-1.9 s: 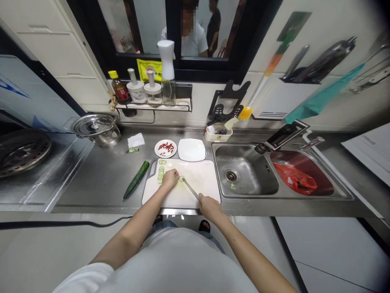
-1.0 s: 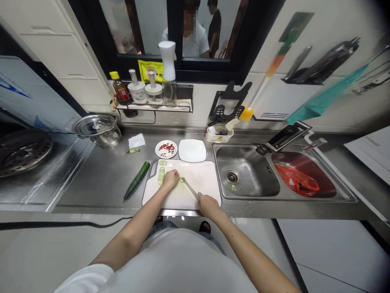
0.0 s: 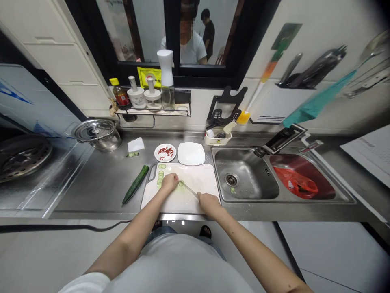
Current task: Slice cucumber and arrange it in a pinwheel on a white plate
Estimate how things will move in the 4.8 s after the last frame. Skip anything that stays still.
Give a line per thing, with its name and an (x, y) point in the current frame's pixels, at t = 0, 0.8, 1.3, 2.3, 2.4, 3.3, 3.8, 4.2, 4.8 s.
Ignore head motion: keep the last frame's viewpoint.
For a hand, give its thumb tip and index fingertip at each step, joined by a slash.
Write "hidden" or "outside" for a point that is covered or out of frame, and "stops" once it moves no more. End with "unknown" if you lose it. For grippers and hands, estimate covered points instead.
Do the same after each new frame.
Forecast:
kitchen knife with black handle: (193, 193) (194, 193) (193, 193) (196, 196) (197, 197) (202, 192) stops
thin cucumber slice: (181, 183) (181, 183) (181, 183) (181, 183) (181, 182) (176, 188) (160, 187) stops
left hand: (177, 180)/(177, 180) (177, 180)/(177, 180) (178, 180)/(177, 180) (178, 181)/(178, 180) (179, 182)/(180, 181) (175, 187)/(173, 188) (158, 187)/(157, 187) (157, 188)/(157, 187) (162, 167)/(162, 165)
right hand: (203, 199)/(200, 199) (203, 200)/(200, 200) (203, 200)/(199, 199) (206, 205)/(203, 205) (206, 205)/(204, 205) (208, 200)/(206, 201) stops

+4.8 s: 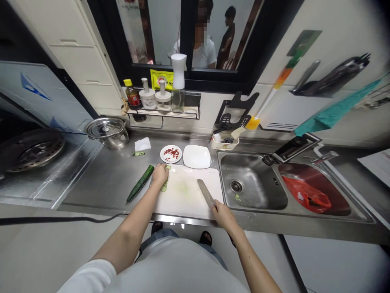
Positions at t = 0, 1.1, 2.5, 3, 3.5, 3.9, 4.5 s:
kitchen knife with black handle: (207, 195) (206, 197) (198, 204) stops
thin cucumber slice: (168, 167) (186, 185) stops
left hand: (167, 168)/(166, 166) (183, 185)/(184, 183) stops
right hand: (213, 205)/(212, 207) (213, 206)/(212, 209) (206, 215)/(204, 213) (205, 213)/(201, 210) stops

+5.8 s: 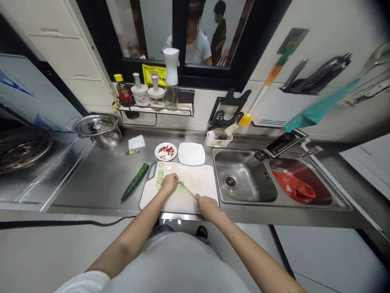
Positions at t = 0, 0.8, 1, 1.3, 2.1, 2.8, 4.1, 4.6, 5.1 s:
kitchen knife with black handle: (193, 194) (196, 201) (196, 201) (198, 199) (198, 197) (200, 196) (201, 196) (198, 197) (190, 198)
thin cucumber slice: (180, 184) (181, 185) (181, 184) (181, 185) (159, 188) (160, 188) hidden hidden hidden
thin cucumber slice: (160, 165) (160, 165) (160, 165) (160, 165) (160, 165) (160, 165) (173, 179) (177, 183) (177, 184)
left hand: (176, 181)/(177, 180) (178, 184)/(180, 183) (177, 184)/(179, 183) (179, 185)/(179, 185) (155, 189)/(156, 188) (157, 183)/(157, 181) (173, 175)/(175, 176) (174, 178)/(175, 179) (174, 179)/(174, 180)
right hand: (201, 202)/(197, 200) (205, 210)/(202, 210) (204, 209)/(202, 210) (205, 207)/(204, 208) (204, 205)/(203, 205) (206, 204)/(205, 206) (208, 205)/(206, 206) (205, 207)/(204, 208) (197, 206)/(196, 206)

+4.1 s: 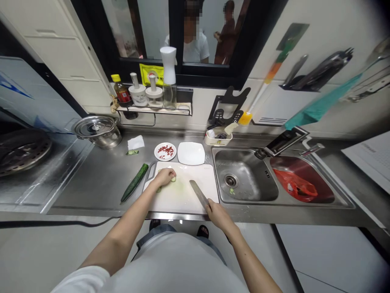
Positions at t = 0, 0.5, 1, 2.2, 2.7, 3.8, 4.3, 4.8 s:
kitchen knife with black handle: (201, 196) (198, 197) (190, 198) (189, 195) stops
right hand: (208, 205)/(206, 206) (205, 207)/(204, 208) (197, 206)/(196, 206) (197, 203)/(193, 201) (197, 204)/(194, 202) (197, 204)/(193, 201) (197, 205)/(193, 202) (199, 202)/(195, 199)

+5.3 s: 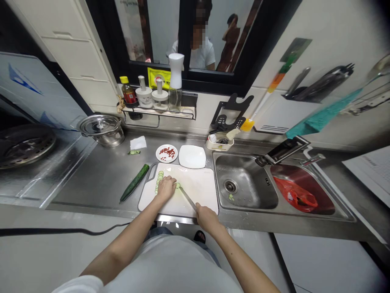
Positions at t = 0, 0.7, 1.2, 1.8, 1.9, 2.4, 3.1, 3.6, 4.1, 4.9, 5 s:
kitchen knife with black handle: (191, 202) (191, 204) (189, 202) (207, 194) (210, 192) (211, 188) stops
white square plate: (192, 156) (192, 156) (192, 156) (192, 156) (192, 156) (192, 156) (192, 156) (193, 156) (194, 156) (193, 166) (191, 170)
thin cucumber slice: (178, 186) (173, 191) (157, 195) (158, 191) stops
left hand: (175, 183)/(176, 182) (171, 190)/(170, 190) (155, 194)/(154, 194) (154, 194)/(155, 194) (154, 195)/(155, 194) (161, 188)/(162, 187) (179, 167)/(178, 165) (181, 164)/(181, 166) (181, 164)/(182, 165) (175, 172)/(175, 176) (173, 177)/(173, 181)
right hand: (200, 212)/(197, 209) (199, 213)/(197, 212) (198, 211)/(196, 211) (211, 198)/(209, 200) (213, 196)/(211, 197) (213, 196)/(215, 193) (213, 177)/(214, 177) (204, 165)/(206, 166) (205, 165)/(205, 166) (207, 173)/(207, 176) (206, 178)/(205, 181)

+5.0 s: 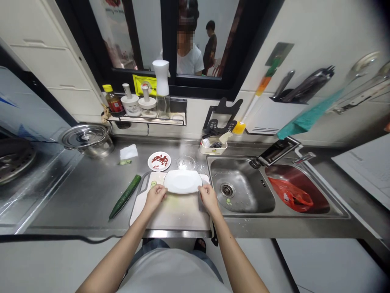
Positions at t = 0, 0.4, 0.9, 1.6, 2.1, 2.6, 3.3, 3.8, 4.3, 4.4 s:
white square plate: (183, 181) (177, 196) (176, 200) (175, 201) (172, 206) stops
thin cucumber slice: (148, 207) (148, 207) (148, 207) (148, 207) (148, 207) (146, 208) (169, 203) (171, 201) (173, 195) (173, 194)
left hand: (166, 188)/(165, 193) (160, 205)/(159, 209) (159, 211)/(159, 213) (158, 212)/(158, 214) (148, 209)/(145, 206) (149, 208)/(148, 208) (171, 196)/(170, 195) (173, 190)/(173, 191) (176, 192)/(174, 186) (176, 193)/(173, 185)
right hand: (200, 186)/(200, 189) (195, 203)/(196, 207) (192, 209)/(194, 212) (193, 211)/(193, 212) (196, 206)/(197, 202) (193, 207)/(193, 205) (176, 195)/(173, 193) (178, 193)/(176, 195) stops

